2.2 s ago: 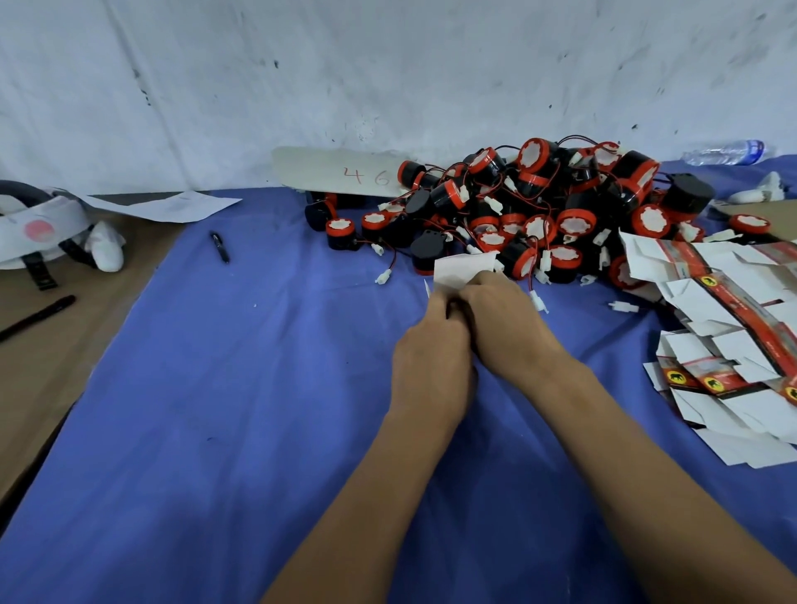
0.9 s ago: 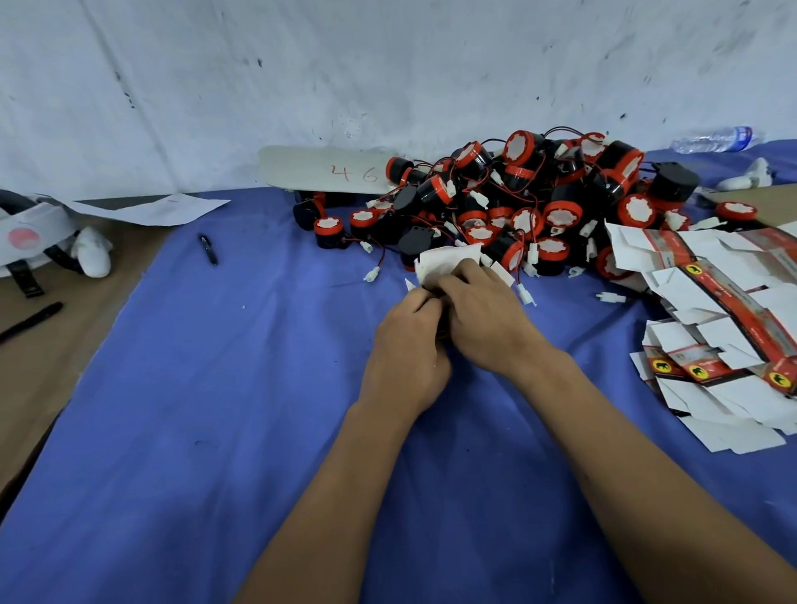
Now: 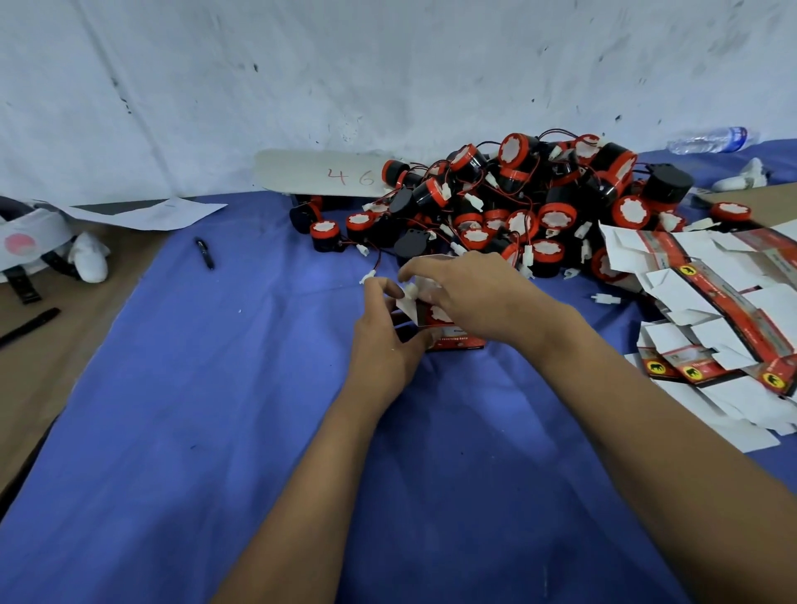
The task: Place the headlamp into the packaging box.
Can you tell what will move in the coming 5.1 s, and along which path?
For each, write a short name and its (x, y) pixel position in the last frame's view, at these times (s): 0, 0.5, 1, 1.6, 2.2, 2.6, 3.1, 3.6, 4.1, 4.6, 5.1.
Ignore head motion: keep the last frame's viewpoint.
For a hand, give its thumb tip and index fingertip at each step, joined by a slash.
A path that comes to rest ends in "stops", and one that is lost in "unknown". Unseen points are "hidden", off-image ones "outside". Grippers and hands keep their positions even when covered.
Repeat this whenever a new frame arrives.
red and white packaging box: (446, 326) (439, 299) (439, 299) (441, 299) (438, 300) (453, 312) (445, 316) (446, 313) (433, 312) (424, 302) (442, 308)
left hand: (438, 326)/(403, 298) (436, 329)/(407, 302) (435, 330)/(407, 301) (440, 329)/(407, 299) (433, 330)/(407, 302) (444, 334)/(402, 290) (434, 345)/(415, 297) (443, 333)/(422, 289) (435, 319)/(436, 289) (417, 305)/(421, 287) (428, 356)/(433, 304)
right hand: (422, 289)/(403, 273) (422, 303)/(417, 311) (424, 311)/(423, 312) (445, 318)/(426, 307) (435, 314)/(425, 320) (492, 269)/(494, 255) (472, 300)/(458, 289) (482, 288)/(457, 292) (477, 282)/(449, 281) (439, 309)/(436, 295) (435, 322)/(450, 306)

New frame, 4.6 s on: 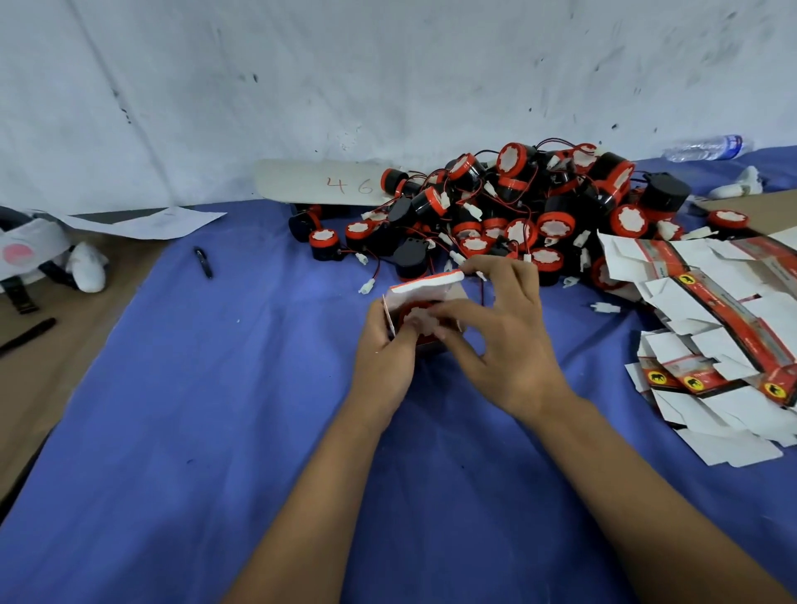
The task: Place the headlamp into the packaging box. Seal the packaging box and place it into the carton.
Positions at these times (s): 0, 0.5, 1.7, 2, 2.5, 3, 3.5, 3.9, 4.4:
red and white packaging box: (423, 311) (442, 318) (438, 321) (439, 321) (421, 319) (418, 328) (443, 325) (421, 331) (422, 317)
red and black headlamp: (423, 321) (444, 328) (440, 327) (439, 328) (423, 324) (420, 332) (431, 333) hidden hidden
left hand: (416, 315)/(420, 297) (428, 366)/(432, 314) (422, 372)/(423, 321) (419, 372)/(426, 319) (415, 373)/(421, 306) (403, 308)/(418, 300) (426, 293)/(445, 299) (398, 312)/(412, 299) (419, 321)/(421, 291)
right hand: (439, 319)/(436, 304) (435, 332)/(450, 315) (421, 335)/(441, 319) (417, 334)/(441, 322) (464, 303)/(465, 280) (447, 307)/(427, 314) (450, 325)/(449, 295) (434, 329)/(415, 302) (439, 312)/(429, 279)

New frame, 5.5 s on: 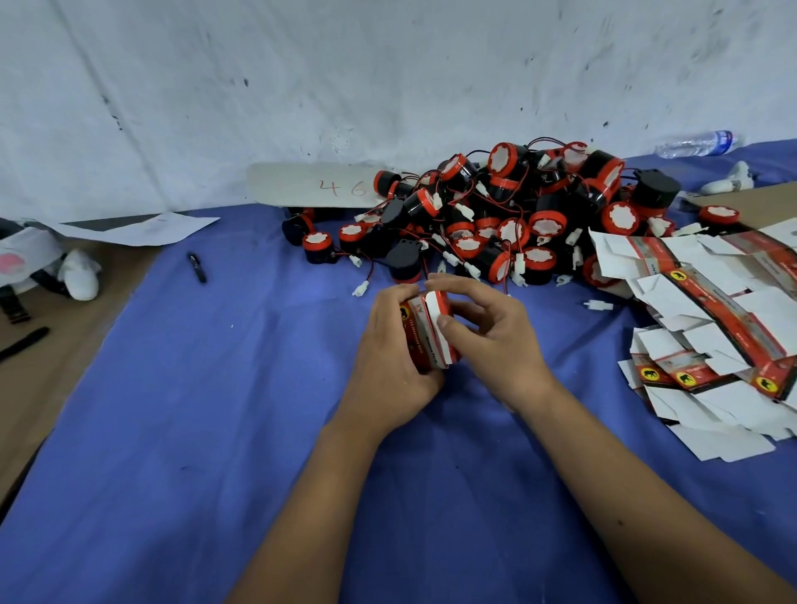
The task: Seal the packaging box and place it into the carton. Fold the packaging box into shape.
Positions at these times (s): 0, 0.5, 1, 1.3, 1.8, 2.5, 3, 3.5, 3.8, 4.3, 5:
red and white packaging box: (428, 330) (429, 328) (440, 325) (431, 323) (421, 341) (789, 283) hidden outside outside outside hidden
red and white packaging box: (714, 313) (714, 313) (714, 313) (714, 313) (714, 313) (714, 313) (714, 313) (714, 313) (711, 316) (660, 280) (421, 291)
left hand: (446, 361)/(421, 293) (450, 353)/(416, 272) (467, 356)/(417, 273) (467, 352)/(423, 294) (436, 363)/(429, 320) outside unknown
right hand: (446, 320)/(430, 289) (437, 316)/(426, 277) (443, 311)/(437, 270) (433, 314)/(435, 288) (432, 349)/(415, 332) outside unknown

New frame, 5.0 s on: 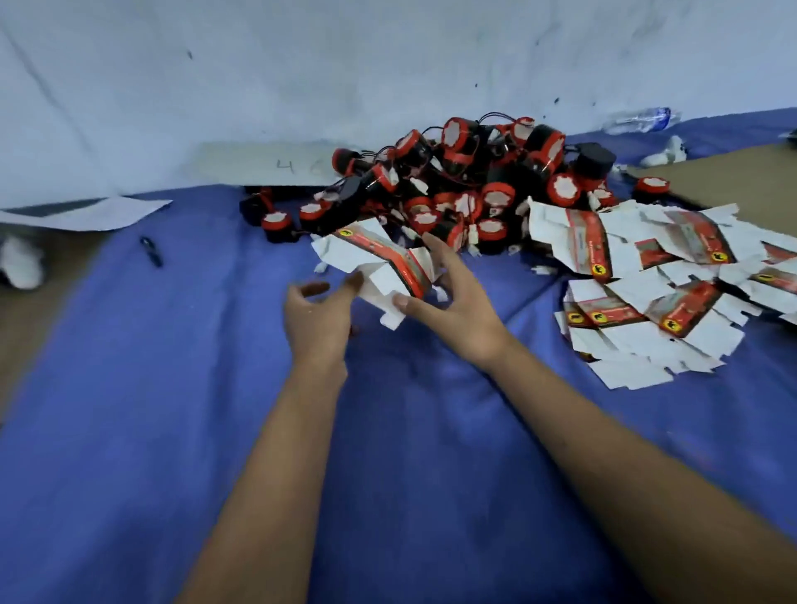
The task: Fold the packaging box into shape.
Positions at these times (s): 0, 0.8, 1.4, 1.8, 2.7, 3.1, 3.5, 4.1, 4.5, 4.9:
red and white packaging box: (380, 264) (379, 296) (399, 255) (386, 262) (351, 279) (328, 292) (353, 277) (355, 270) (370, 276) (365, 291)
left hand: (355, 269)/(330, 282) (358, 314)/(366, 255) (415, 295)/(358, 248) (393, 296)/(338, 232) (333, 309)/(329, 248) (306, 306)/(293, 279) (340, 285)/(333, 246) (354, 261)/(336, 260) (363, 269)/(336, 290) (322, 278)/(315, 287)
right hand: (394, 298)/(420, 239) (401, 322)/(386, 253) (423, 276)/(423, 265) (414, 296)/(392, 222) (381, 310)/(366, 271) (362, 323)/(363, 328) (383, 301)/(377, 304) (390, 284)/(374, 267) (389, 287)/(375, 262) (383, 299)/(361, 272)

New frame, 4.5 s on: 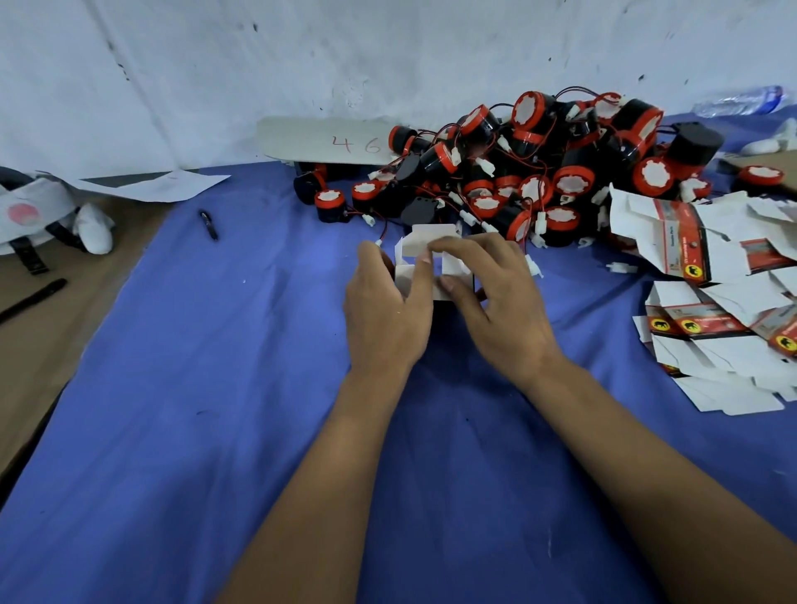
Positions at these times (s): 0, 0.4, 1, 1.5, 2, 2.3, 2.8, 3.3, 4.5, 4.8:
red and white packaging box: (426, 262) (419, 276) (448, 274) (449, 279) (433, 278) (447, 255) (444, 253) (453, 267) (481, 278) (470, 281)
left hand: (424, 252)/(392, 273) (379, 259)/(370, 269) (442, 257)/(433, 217) (460, 268)/(450, 240) (415, 260)/(404, 234) (453, 276)/(440, 210) (458, 291)/(460, 243) (448, 301)/(437, 220) (497, 311)/(465, 230) (486, 303)/(455, 231)
right hand: (450, 274)/(436, 246) (441, 287)/(421, 255) (466, 269)/(446, 256) (467, 274)/(459, 268) (461, 275)/(458, 252) (465, 267)/(468, 209) (473, 241)/(465, 249) (463, 273)/(462, 247) (474, 285)/(478, 256) (479, 282)/(462, 261)

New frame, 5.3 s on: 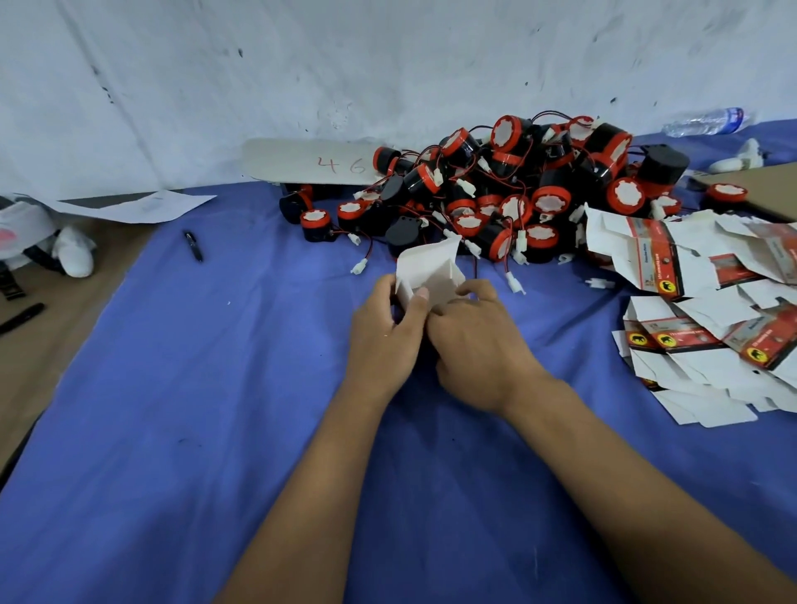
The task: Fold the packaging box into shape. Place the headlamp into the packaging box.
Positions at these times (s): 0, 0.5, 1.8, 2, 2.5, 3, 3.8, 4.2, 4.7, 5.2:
red and white packaging box: (428, 280) (424, 298) (432, 321) (430, 319) (427, 321) (425, 314) (424, 305) (431, 305) (430, 307) (431, 297)
red and black headlamp: (494, 242) (495, 234) (403, 302) (434, 292) (430, 291) (431, 293) (424, 311) (432, 311) stops
left hand: (417, 295)/(415, 305) (388, 303)/(393, 296) (409, 307)/(403, 288) (400, 299)/(413, 293) (392, 299)/(420, 293) (400, 304)/(425, 291) (402, 294)/(406, 310) (414, 300)/(412, 291) (423, 298)/(419, 292) (430, 297)/(419, 290)
right hand: (446, 343)/(427, 340) (492, 258)/(470, 235) (439, 288)/(426, 288) (473, 280)/(431, 271) (465, 286)/(439, 281) (422, 313)/(429, 272) (423, 299)/(429, 301) (470, 283)/(461, 261) (421, 292)/(422, 284) (435, 291)/(433, 281)

